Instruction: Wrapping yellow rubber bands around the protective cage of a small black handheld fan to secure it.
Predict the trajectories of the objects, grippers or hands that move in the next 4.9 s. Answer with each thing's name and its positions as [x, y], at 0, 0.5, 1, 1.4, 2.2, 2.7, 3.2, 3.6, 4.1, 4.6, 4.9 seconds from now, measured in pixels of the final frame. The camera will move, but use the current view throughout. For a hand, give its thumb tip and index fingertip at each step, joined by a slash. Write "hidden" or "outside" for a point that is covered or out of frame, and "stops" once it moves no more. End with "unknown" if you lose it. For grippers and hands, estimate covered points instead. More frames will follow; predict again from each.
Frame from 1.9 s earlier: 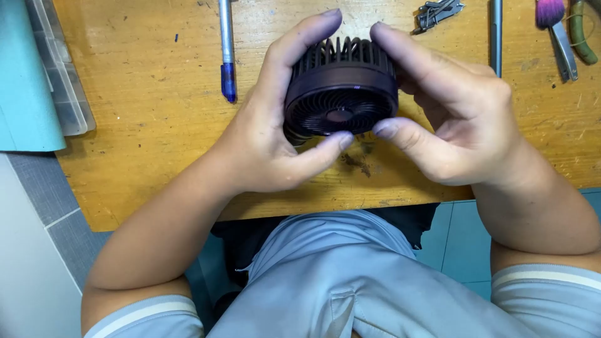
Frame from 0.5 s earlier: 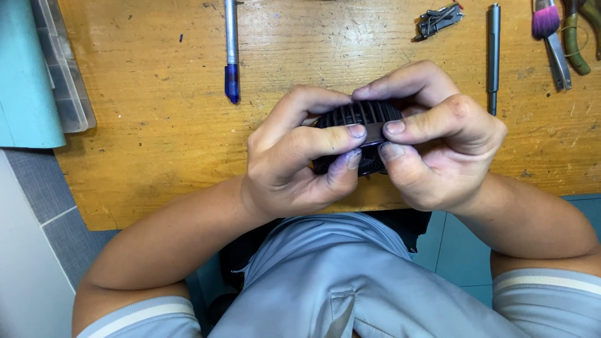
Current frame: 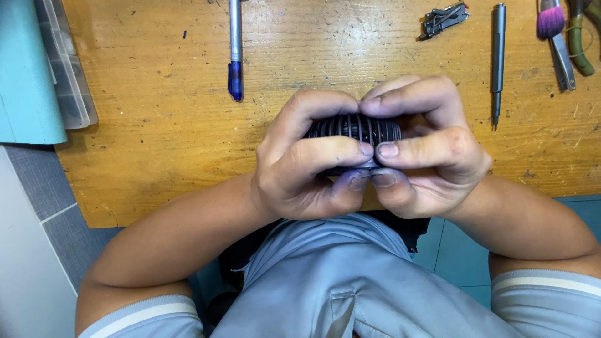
small black handheld fan: [355, 143] [361, 142] [379, 137] [359, 143] [374, 109] [362, 134] [378, 116] [375, 114] [377, 121] [380, 124] [384, 123]
left hand: [362, 180]/[362, 148] [370, 176]/[372, 145] [352, 183]/[373, 147] [360, 174]/[368, 152] [342, 124]/[343, 85] [360, 140]/[364, 122] [349, 129]/[366, 63] [365, 147]/[382, 111] [366, 152]/[381, 120] [358, 149]/[374, 110] [358, 143]/[375, 102]
right hand: [387, 176]/[389, 159] [390, 167]/[398, 155] [435, 165]/[452, 144] [396, 174]/[408, 153] [426, 104]/[443, 85] [384, 133]/[388, 119] [422, 137]/[441, 114] [399, 142]/[407, 119] [397, 146]/[407, 132] [418, 140]/[415, 121] [420, 134]/[426, 109]

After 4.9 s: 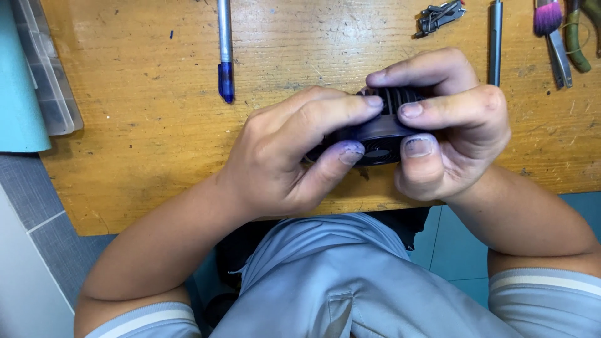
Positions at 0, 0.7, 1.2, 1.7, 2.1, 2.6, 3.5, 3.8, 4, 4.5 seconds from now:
small black handheld fan: [379, 127] [382, 112] [371, 118] [368, 111] [385, 81] [357, 89] [378, 54] [365, 66] [367, 68] [344, 80]
left hand: [353, 148]/[370, 105] [351, 138]/[367, 116] [346, 141]/[361, 91] [347, 126]/[362, 91] [313, 109]/outside [353, 132]/[350, 53] [330, 104]/[343, 48] [325, 108]/[350, 64] [337, 106]/[353, 69] [345, 111]/[361, 87]
right hand: [416, 139]/[422, 113] [376, 127]/[395, 110] [388, 115]/[407, 102] [393, 95]/[408, 85] [475, 62]/[468, 46] [397, 106]/[400, 73] [404, 96]/[457, 78] [378, 105]/[379, 72] [376, 100]/[380, 62] [363, 102]/[379, 57]

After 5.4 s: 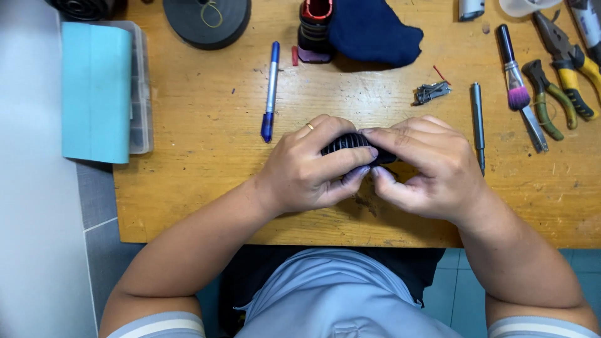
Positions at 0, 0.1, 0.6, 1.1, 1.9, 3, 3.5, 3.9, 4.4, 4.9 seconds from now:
small black handheld fan: [357, 146] [361, 146] [362, 152] [357, 153] [364, 149] [360, 134] [327, 130] [348, 175] [393, 180] [376, 174]
left hand: [365, 167]/[373, 153] [365, 160]/[373, 144] [359, 160]/[369, 144] [356, 161]/[361, 128] [354, 185]/[358, 120] [335, 107]/[355, 116] [315, 97]/[336, 82] [352, 137]/[359, 93] [367, 183]/[382, 119] [373, 203]/[369, 145]
right hand: [373, 164]/[368, 134] [376, 159]/[372, 129] [381, 161]/[372, 135] [384, 160]/[375, 136] [402, 168]/[396, 121] [389, 129]/[391, 83] [375, 152]/[383, 106] [359, 205]/[360, 124] [408, 149]/[397, 148] [379, 152]/[373, 146]

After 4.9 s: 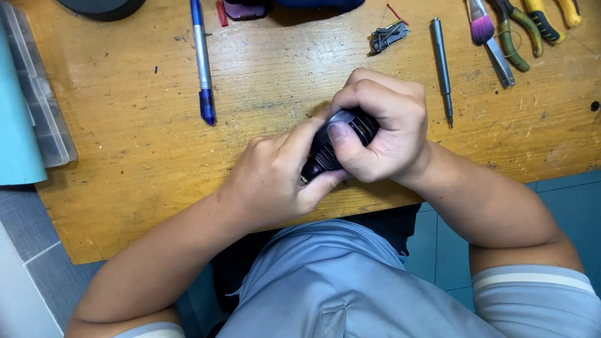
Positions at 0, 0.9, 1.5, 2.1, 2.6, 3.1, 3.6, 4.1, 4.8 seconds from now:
small black handheld fan: [336, 143] [289, 86] [296, 90] [289, 88] [286, 110] [307, 107] [318, 111] [323, 121] [318, 101]
yellow rubber band: [511, 42] [511, 42] [512, 43] [456, 36] [389, 29] [385, 87] [363, 89] [356, 94] [383, 66]
left hand: [340, 175]/[325, 110] [284, 99]/[285, 81] [286, 103]/[293, 82] [263, 94]/[284, 46] [250, 101]/[294, 95] [286, 115]/[305, 64] [320, 144]/[298, 98] [326, 151]/[318, 76] [316, 129]/[291, 82]
right hand: [332, 118]/[328, 112] [360, 27]/[367, 5] [525, 37]/[539, 32] [414, 68]/[425, 70] [385, 44]/[362, 32] [359, 140]/[357, 55] [337, 136]/[340, 66] [344, 136]/[337, 70] [355, 101]/[365, 36]

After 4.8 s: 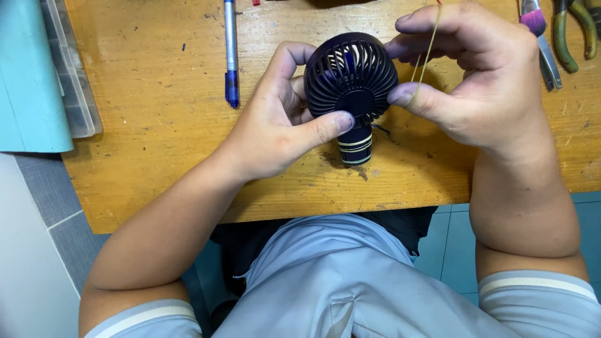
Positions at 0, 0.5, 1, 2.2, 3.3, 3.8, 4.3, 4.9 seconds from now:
small black handheld fan: [350, 91] [349, 85] [346, 83] [347, 80] [324, 53] [325, 58] [326, 60] [308, 50]
yellow rubber band: [424, 58] [419, 55] [409, 53] [415, 49] hidden hidden hidden [584, 17]
left hand: [345, 121]/[324, 70] [345, 122]/[320, 64] [342, 114]/[319, 61] [248, 39]/[309, 22] [346, 80]/[339, 25] [344, 87]/[345, 29] [347, 84]/[351, 36] [312, 74]/[311, 19]
right hand: [388, 94]/[408, 24] [384, 94]/[399, 31] [376, 92]/[391, 30] [386, 81]/[397, 20] unknown

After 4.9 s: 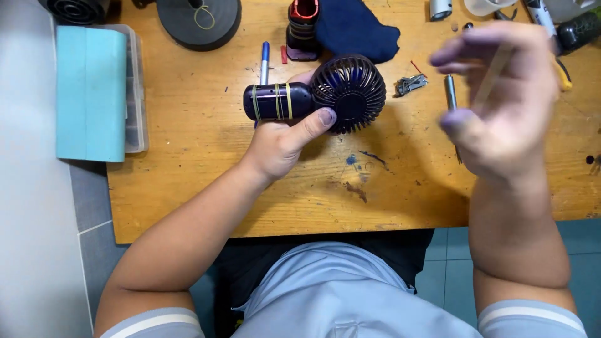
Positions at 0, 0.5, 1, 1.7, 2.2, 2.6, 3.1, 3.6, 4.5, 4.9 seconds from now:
small black handheld fan: [327, 97] [344, 126] [348, 126] [347, 137] [324, 95] [307, 88] [310, 88] [314, 88] stops
yellow rubber band: [490, 80] [382, 116] [381, 127] [379, 138] [345, 94] [330, 96] [333, 91] [337, 87] [338, 87] [340, 92]
left hand: [330, 112]/[329, 77] [351, 151]/[350, 106] [357, 145]/[363, 109] [350, 166]/[356, 118] [325, 107]/[326, 81] [308, 98]/[308, 70] [308, 96]/[317, 81] [315, 101]/[320, 86] [302, 90]/[318, 80] [303, 93]/[320, 81]
right hand: [446, 117]/[474, 37] [366, 151]/[371, 93] [372, 156]/[374, 135] [366, 193]/[355, 134] [345, 141]/[338, 116] [340, 144]/[336, 141] [337, 134]/[332, 131] [338, 129]/[335, 126] [341, 124]/[339, 122] [339, 135]/[334, 131]

